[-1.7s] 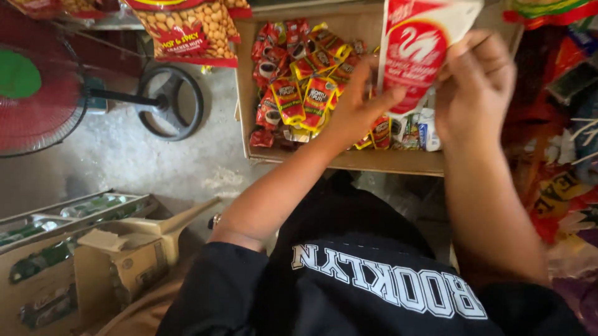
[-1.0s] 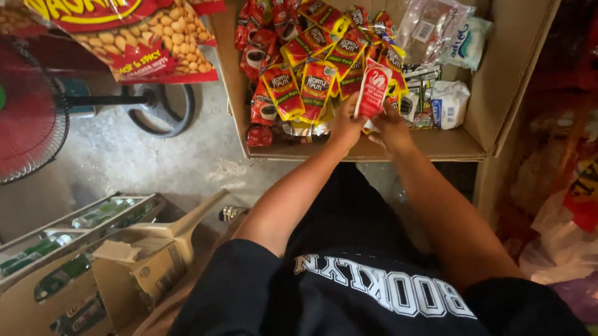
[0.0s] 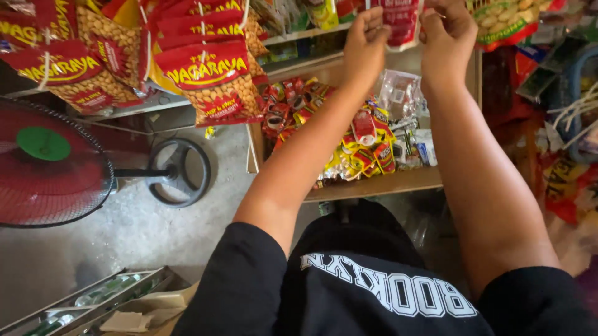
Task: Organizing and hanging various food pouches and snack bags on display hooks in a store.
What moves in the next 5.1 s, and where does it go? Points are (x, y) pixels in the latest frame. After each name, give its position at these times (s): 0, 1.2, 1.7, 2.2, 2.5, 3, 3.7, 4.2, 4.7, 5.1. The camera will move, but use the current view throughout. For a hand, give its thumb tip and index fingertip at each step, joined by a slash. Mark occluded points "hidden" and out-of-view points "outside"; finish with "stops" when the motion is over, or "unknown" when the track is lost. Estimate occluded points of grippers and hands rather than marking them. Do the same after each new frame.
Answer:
red and white soy sauce pouch: (400, 17) (413, 57) (393, 107) (353, 148) (344, 141) (360, 139) stops
red and white soy sauce pouch: hidden (412, 2) (412, 2) (412, 2) (412, 2) (412, 2) outside (399, 7) (390, 31) (377, 57)
left hand: (387, 26)/(381, 12) (411, 59)/(403, 63) (394, 122)/(392, 107) (353, 159)/(350, 152) (342, 156)/(334, 144) (357, 119)/(359, 115) (377, 20)/(361, 7) (378, 23)/(374, 26) (379, 38)/(374, 42) (375, 44)/(369, 52)
right hand: (427, 13)/(421, 7) (444, 33)/(450, 34) (416, 94)/(420, 96) (362, 161)/(362, 149) (351, 158)/(352, 147) (367, 122)/(363, 120) outside outside (413, 16)/(414, 14) (420, 21)/(420, 19)

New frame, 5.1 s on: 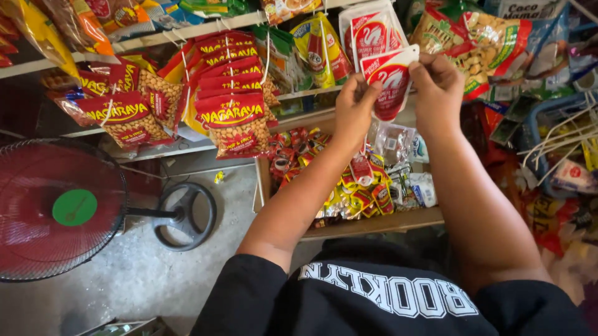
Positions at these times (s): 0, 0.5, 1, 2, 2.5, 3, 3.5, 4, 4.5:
red and white soy sauce pouch: (389, 82) (387, 122) (370, 161) (365, 165) (365, 165) (365, 165) (365, 165) (365, 165) hidden
red and white soy sauce pouch: (370, 35) (370, 35) (370, 35) (370, 35) (372, 53) (381, 66) (386, 82) (388, 92) (378, 136)
left hand: (379, 83)/(374, 89) (386, 140)/(381, 125) (369, 182)/(365, 176) (364, 134)/(361, 126) (368, 70)/(349, 54) (369, 68)/(364, 62) (372, 82)/(369, 78) (374, 94)/(371, 94) (376, 155)/(374, 142)
right hand: (414, 65)/(414, 63) (411, 111)/(410, 110) (386, 162)/(388, 155) (386, 132)/(382, 132) (395, 51)/(396, 31) (398, 37)/(396, 38) (406, 56)/(405, 55) (412, 66)/(412, 64) (400, 121)/(400, 122)

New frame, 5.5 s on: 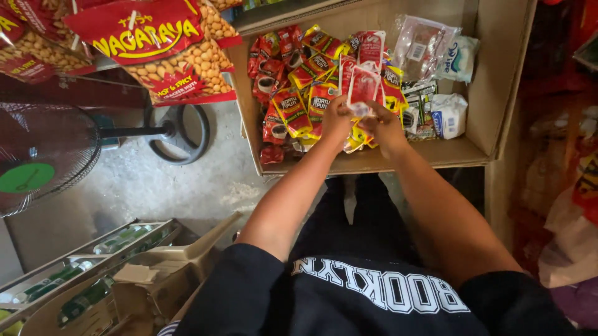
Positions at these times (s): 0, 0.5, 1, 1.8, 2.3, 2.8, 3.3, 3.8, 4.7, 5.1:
red and white soy sauce pouch: (363, 91) (377, 86) (377, 86) (377, 86) (377, 86) (377, 86) hidden hidden hidden hidden
red and white soy sauce pouch: outside outside outside outside outside (425, 20) (391, 96) (345, 108) (383, 72) (383, 72)
left hand: (353, 114)/(349, 98) (371, 72)/(368, 58) outside outside outside (388, 20)/(391, 12) (377, 108)/(382, 100) (347, 128)/(344, 113) (374, 9)/outside outside
right hand: (365, 122)/(367, 102) (392, 77)/(389, 65) outside outside outside outside (421, 79)/(422, 78) (358, 134)/(361, 115) (407, 8)/(404, 7) outside

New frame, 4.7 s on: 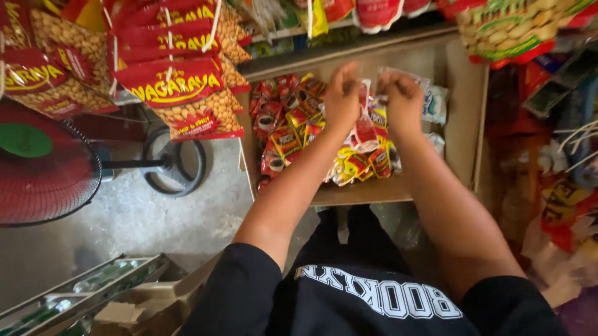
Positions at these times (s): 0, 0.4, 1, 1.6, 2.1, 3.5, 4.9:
red and white soy sauce pouch: (378, 11) outside outside (416, 47) (386, 101) (327, 150) (356, 145)
red and white soy sauce pouch: hidden hidden outside outside outside hidden (372, 1)
left hand: (357, 81)/(352, 67) (377, 24)/(364, 6) (392, 10)/outside (397, 36)/(400, 27) (382, 65)/(390, 52) (327, 170)/(322, 157) (370, 36)/(350, 14)
right hand: (385, 83)/(383, 82) outside outside outside (446, 29)/(447, 29) (339, 182)/(343, 164) (404, 3)/outside

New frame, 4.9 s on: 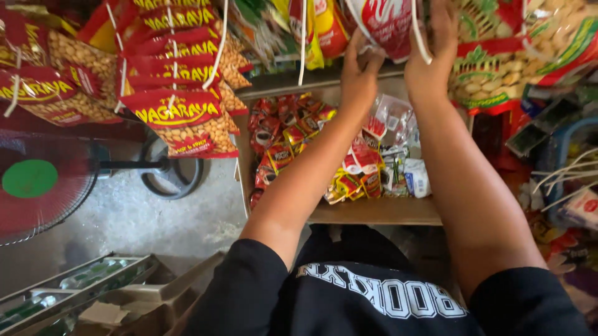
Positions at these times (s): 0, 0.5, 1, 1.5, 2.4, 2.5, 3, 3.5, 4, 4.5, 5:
red and white soy sauce pouch: (385, 19) (391, 21) (390, 48) (388, 65) (362, 126) (355, 134) (349, 156) (344, 134) (349, 142) (353, 149) (353, 149)
red and white soy sauce pouch: hidden hidden (373, 2) (373, 2) (373, 2) (373, 2) (373, 2) (373, 2) (373, 2) outside outside
left hand: (380, 52)/(362, 30) (378, 41)/(379, 42) (371, 54)/(375, 57) (361, 71)/(366, 73) (337, 138)/(343, 119) (346, 150)/(350, 134) (342, 167)/(344, 165) (338, 146)/(334, 138) (359, 120)/(359, 116) (385, 39)/(365, 19) (384, 41)/(374, 28)
right hand: (416, 24)/outside outside outside (417, 24)/(419, 19) (374, 121)/(374, 119) (372, 131)/(371, 128) (351, 171)/(364, 148) (346, 155)/(348, 139) (364, 123)/(358, 124) (409, 27)/outside (410, 13)/outside

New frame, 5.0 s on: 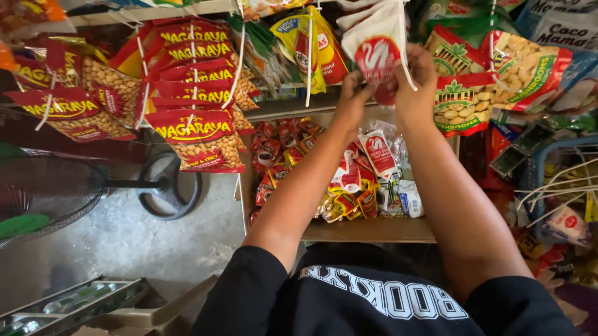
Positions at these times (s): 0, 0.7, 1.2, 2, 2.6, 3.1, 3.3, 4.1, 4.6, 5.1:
red and white soy sauce pouch: (377, 56) (368, 104) (343, 138) (315, 197) (313, 164) (338, 167) (338, 167) (338, 167) (338, 167) hidden
red and white soy sauce pouch: hidden (366, 44) (366, 44) hidden hidden hidden hidden (359, 32) (367, 64) (370, 94)
left hand: (375, 82)/(366, 70) (370, 112)/(367, 102) (349, 142)/(347, 128) (306, 187)/(311, 187) (303, 169)/(297, 154) (319, 141)/(324, 135) (336, 97)/(332, 84) (358, 57)/(356, 53) (363, 81)/(360, 69) (363, 105)/(362, 98)
right hand: (399, 62)/(403, 49) (398, 85)/(399, 85) (376, 124)/(379, 124) (323, 210)/(328, 196) (314, 190)/(322, 174) (330, 144)/(327, 148) (353, 97)/(351, 89) (371, 30)/(378, 8) (381, 49)/(380, 38) (386, 77)/(384, 66)

